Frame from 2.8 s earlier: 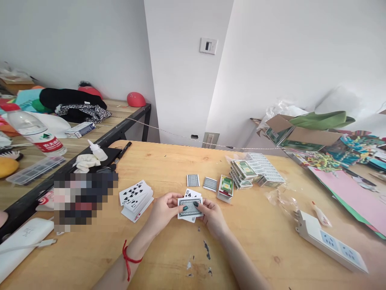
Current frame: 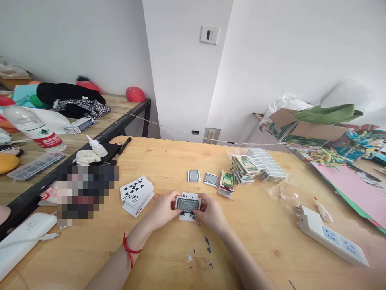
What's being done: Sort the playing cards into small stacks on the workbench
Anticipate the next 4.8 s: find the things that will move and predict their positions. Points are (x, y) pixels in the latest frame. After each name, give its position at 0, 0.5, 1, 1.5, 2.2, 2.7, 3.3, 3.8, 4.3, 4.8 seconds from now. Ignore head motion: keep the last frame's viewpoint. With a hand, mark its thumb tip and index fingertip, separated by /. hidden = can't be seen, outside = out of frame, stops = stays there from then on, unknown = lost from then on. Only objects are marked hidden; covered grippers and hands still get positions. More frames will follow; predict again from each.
jack of spades playing card: (188, 205) (188, 206) (188, 206) (188, 205) (188, 207) (188, 208) (188, 208) (188, 211) (189, 221) (187, 232)
ten of spades playing card: (188, 207) (188, 210) (188, 208) (189, 208) (188, 211) (188, 210) (188, 211) (188, 215) (189, 224) (190, 230)
left hand: (183, 211)/(185, 200) (181, 210)/(184, 208) (180, 211)/(184, 206) (182, 211)/(185, 206) (180, 213)/(185, 205) (179, 215)/(185, 208) (179, 215)/(184, 209) (180, 214)/(180, 216) (182, 221)/(183, 228) (181, 228)/(186, 230)
right hand: (196, 212)/(193, 199) (195, 214)/(194, 201) (195, 211)/(194, 203) (196, 212)/(194, 203) (199, 214)/(197, 211) (197, 217)/(193, 207) (197, 217)/(195, 209) (198, 217)/(194, 214) (199, 221)/(192, 223) (198, 226)/(191, 230)

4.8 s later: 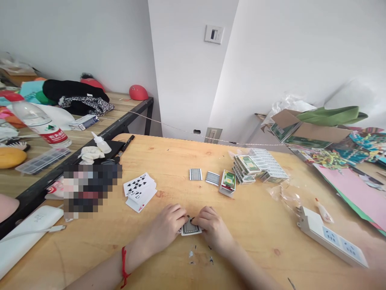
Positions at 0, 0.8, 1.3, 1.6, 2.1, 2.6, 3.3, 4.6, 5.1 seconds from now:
jack of spades playing card: (188, 228) (185, 249) (186, 247) (186, 247) (188, 235) (190, 234) (187, 192) (195, 179) (195, 179)
ten of spades playing card: (191, 227) (189, 232) (189, 228) (189, 228) (197, 191) (197, 179) (205, 174) (190, 174) (190, 176)
left hand: (183, 224)/(187, 227) (187, 264)/(191, 223) (182, 244)/(186, 219) (184, 219)/(186, 213) (181, 238)/(183, 228) (187, 243)/(188, 223) (188, 194)/(187, 192) (194, 177)/(192, 177) (192, 178)/(193, 183)
right hand: (199, 223)/(192, 227) (189, 255)/(188, 231) (195, 240)/(193, 221) (196, 219)/(194, 219) (205, 187)/(207, 189) (204, 186)/(205, 179) (211, 180)/(212, 172) (201, 179)/(199, 181) (202, 179)/(202, 183)

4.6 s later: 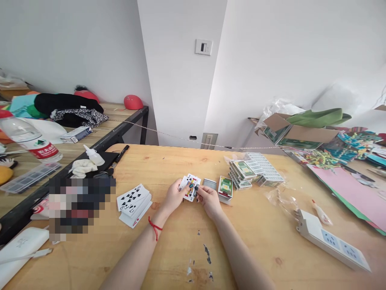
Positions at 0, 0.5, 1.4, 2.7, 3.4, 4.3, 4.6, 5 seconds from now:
right hand: (198, 188)/(196, 190) (198, 187)/(199, 191) (197, 188)/(197, 191) (197, 187)/(199, 195) (195, 190)/(198, 199) (197, 186)/(194, 189) stops

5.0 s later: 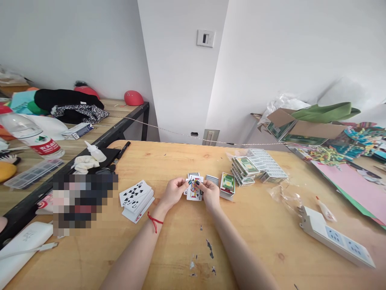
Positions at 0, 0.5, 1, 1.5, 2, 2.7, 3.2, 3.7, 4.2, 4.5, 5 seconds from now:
left hand: (190, 184)/(189, 188) (190, 183)/(190, 186) (184, 178)/(190, 183) (189, 187)/(194, 185) (190, 188)/(192, 184) (193, 186)/(190, 187) (191, 180)/(195, 182) (191, 182)/(191, 190) (190, 183)/(190, 192) (191, 183)/(190, 193) (192, 187)/(188, 188)
right hand: (197, 182)/(199, 185) (197, 184)/(198, 191) (198, 184)/(203, 194) (197, 186)/(201, 195) (196, 186)/(203, 196) (196, 186)/(201, 195) (197, 184)/(197, 190) stops

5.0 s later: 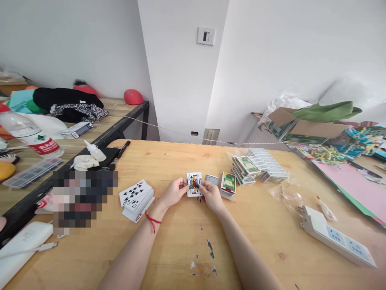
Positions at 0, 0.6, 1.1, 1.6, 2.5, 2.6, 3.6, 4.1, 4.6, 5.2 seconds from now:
left hand: (192, 186)/(189, 187) (190, 183)/(194, 184) (189, 182)/(193, 183) (189, 181)/(193, 181) (189, 184)/(190, 187) (189, 184)/(191, 187) (188, 190)/(189, 190) (188, 192)/(188, 192) (187, 188)/(189, 172) (189, 190)/(191, 178)
right hand: (197, 184)/(197, 189) (199, 184)/(199, 172) (199, 185)/(198, 173) (199, 185)/(200, 172) (198, 191)/(198, 192) (198, 190)/(198, 191) (198, 189)/(200, 189) (199, 191)/(200, 191) (200, 193)/(200, 175) (200, 194)/(199, 175)

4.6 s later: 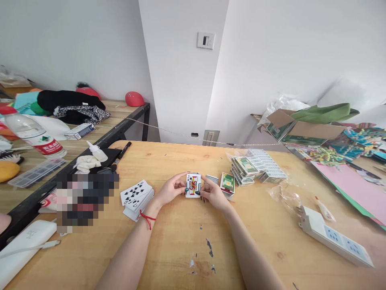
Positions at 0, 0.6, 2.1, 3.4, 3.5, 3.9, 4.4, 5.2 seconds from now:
left hand: (187, 188)/(189, 173) (189, 190)/(190, 179) (188, 184)/(192, 184) (190, 185)/(192, 179) (189, 185)/(192, 178) (188, 183)/(191, 182) (189, 183)/(189, 185) (190, 184)/(193, 183)
right hand: (200, 193)/(200, 175) (200, 194)/(199, 176) (206, 185)/(198, 183) (201, 185)/(201, 190) (201, 184)/(200, 190) (200, 185)/(199, 190) (198, 187)/(199, 194) (198, 186)/(197, 191)

